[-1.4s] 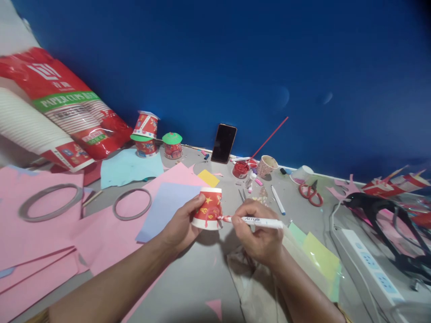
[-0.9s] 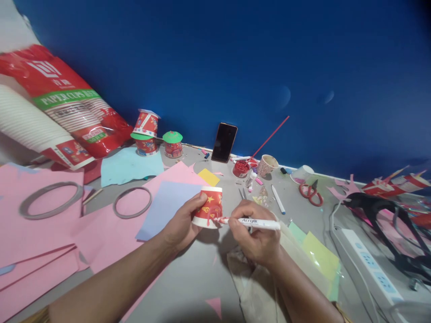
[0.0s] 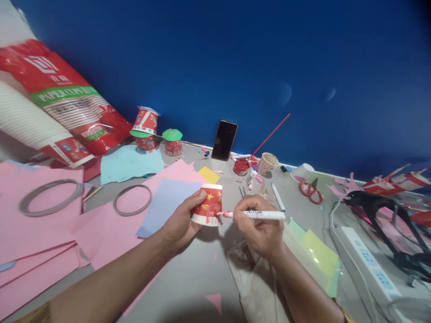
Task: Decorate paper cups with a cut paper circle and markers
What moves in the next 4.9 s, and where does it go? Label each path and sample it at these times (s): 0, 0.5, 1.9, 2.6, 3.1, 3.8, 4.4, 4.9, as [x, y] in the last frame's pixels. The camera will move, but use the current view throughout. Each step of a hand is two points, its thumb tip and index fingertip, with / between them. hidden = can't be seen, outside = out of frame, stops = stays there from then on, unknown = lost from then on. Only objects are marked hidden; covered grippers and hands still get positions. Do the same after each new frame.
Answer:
white acrylic marker with red tip: [253, 214] [250, 219] [250, 218] [248, 220] [257, 199] [246, 210] stops
right hand: [235, 212]/[237, 219] [234, 214]/[235, 223] [234, 212]/[236, 222] [231, 214]/[232, 225] [245, 198]/[245, 202] [232, 209]/[230, 212] stops

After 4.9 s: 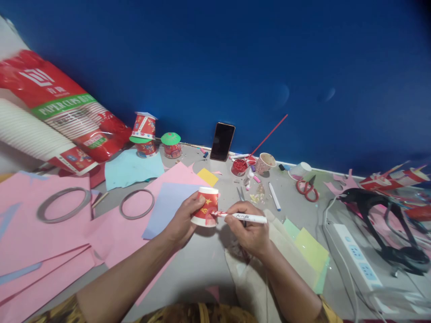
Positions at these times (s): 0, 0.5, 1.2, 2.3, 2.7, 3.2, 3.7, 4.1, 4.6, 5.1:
red patterned paper cup: [206, 207] [205, 207] [205, 206] [201, 202] [190, 192] [189, 191] [190, 192] [191, 192] [194, 194] [195, 198]
white acrylic marker with red tip: [240, 216] [242, 218] [246, 214] [245, 196] [228, 202] [219, 215] stops
white marker with blue end: [275, 196] [275, 196] [275, 196] [275, 196] [275, 196] [275, 196] [275, 196] [274, 193] [286, 181] [249, 195]
left hand: [208, 198]/[213, 197] [208, 197]/[213, 197] [204, 195]/[209, 197] [197, 192]/[203, 190] [185, 183]/[193, 182] [183, 184]/[192, 180] [184, 184]/[194, 179] [185, 184]/[194, 181] [189, 185]/[199, 184] [189, 185]/[202, 188]
right hand: [228, 214]/[226, 219] [230, 214]/[229, 220] [233, 211]/[232, 216] [237, 201]/[236, 189] [224, 216]/[218, 201] [224, 214]/[221, 213] [282, 194]/[279, 199] [275, 198]/[276, 202] [286, 185]/[285, 183] [258, 188]/[258, 198]

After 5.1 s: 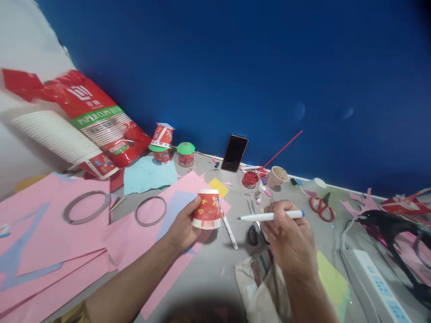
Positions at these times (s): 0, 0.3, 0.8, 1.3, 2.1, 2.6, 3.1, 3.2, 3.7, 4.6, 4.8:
red patterned paper cup: [207, 209] [210, 215] [215, 220] stops
white marker with blue end: [271, 216] [257, 222] [261, 229] [258, 232] [248, 246] [246, 245] [248, 243] [249, 242] [253, 238] [256, 238] [258, 237]
left hand: [203, 196]/[214, 199] [208, 199]/[219, 204] [213, 203]/[223, 210] [215, 205]/[223, 209] [217, 208]/[223, 207] [217, 208]/[222, 206] [216, 207]/[222, 206] stops
right hand: [276, 207]/[275, 216] [257, 217]/[249, 219] [251, 226]/[247, 230] [249, 228]/[244, 230] [235, 239]/[230, 243] [234, 241]/[228, 243] [235, 235]/[230, 241] [236, 234]/[232, 240] [240, 231]/[237, 237] [245, 229]/[241, 236] [248, 228]/[243, 235]

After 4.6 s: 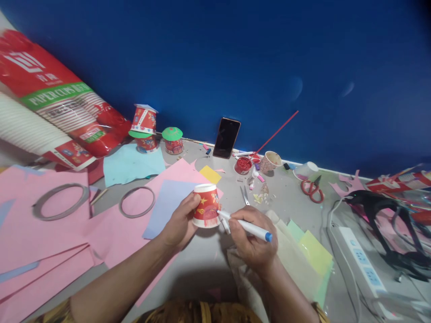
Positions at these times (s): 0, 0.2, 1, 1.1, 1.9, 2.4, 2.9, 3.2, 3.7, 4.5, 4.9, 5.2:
white marker with blue end: [245, 225] [248, 224] [250, 223] [250, 222] [248, 226] [250, 225] [241, 230] [239, 229] [238, 232] [255, 224] stops
left hand: [202, 193]/[211, 192] [202, 194]/[212, 192] [203, 193]/[213, 195] [203, 193]/[213, 196] [201, 193]/[212, 195] [204, 194]/[213, 195] [211, 201]/[215, 197] [212, 200]/[216, 197] [212, 200]/[214, 197] [204, 195]/[214, 197] stops
right hand: [235, 216]/[230, 224] [238, 215]/[233, 222] [241, 215]/[234, 224] [240, 215]/[233, 223] [239, 219]/[234, 231] [241, 218]/[236, 228] [229, 223]/[226, 230] [228, 222]/[224, 230] [225, 225]/[223, 236] [243, 217]/[239, 222] [242, 218]/[237, 225] [242, 218]/[236, 224]

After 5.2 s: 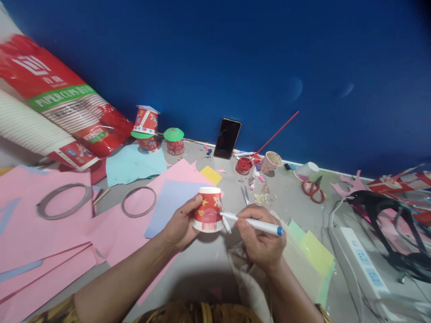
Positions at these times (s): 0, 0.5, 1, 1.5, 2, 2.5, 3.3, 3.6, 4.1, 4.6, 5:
white marker with blue end: [253, 223] [252, 223] [252, 223] [253, 226] [253, 224] [254, 225] [245, 235] [250, 231] [242, 233] [244, 231] [249, 228]
left hand: [205, 194]/[215, 196] [204, 195]/[216, 198] [204, 195]/[216, 198] [204, 196]/[217, 201] [205, 197]/[215, 200] [205, 198]/[215, 200] [210, 200]/[217, 195] stops
right hand: [243, 217]/[237, 222] [243, 217]/[237, 223] [241, 218]/[236, 225] [241, 220]/[238, 229] [242, 218]/[238, 225] [243, 219]/[239, 227] [232, 227]/[227, 234] [237, 222]/[233, 230] [230, 225]/[225, 232] [231, 223]/[228, 229] [238, 220]/[233, 225]

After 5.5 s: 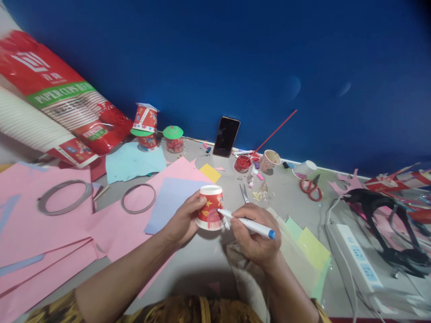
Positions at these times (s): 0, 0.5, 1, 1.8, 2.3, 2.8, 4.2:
right hand: [236, 215]/[233, 221] [239, 216]/[235, 222] [238, 215]/[235, 221] [240, 217]/[236, 224] [241, 217]/[236, 224] [232, 219]/[228, 227] [229, 222]/[227, 233]

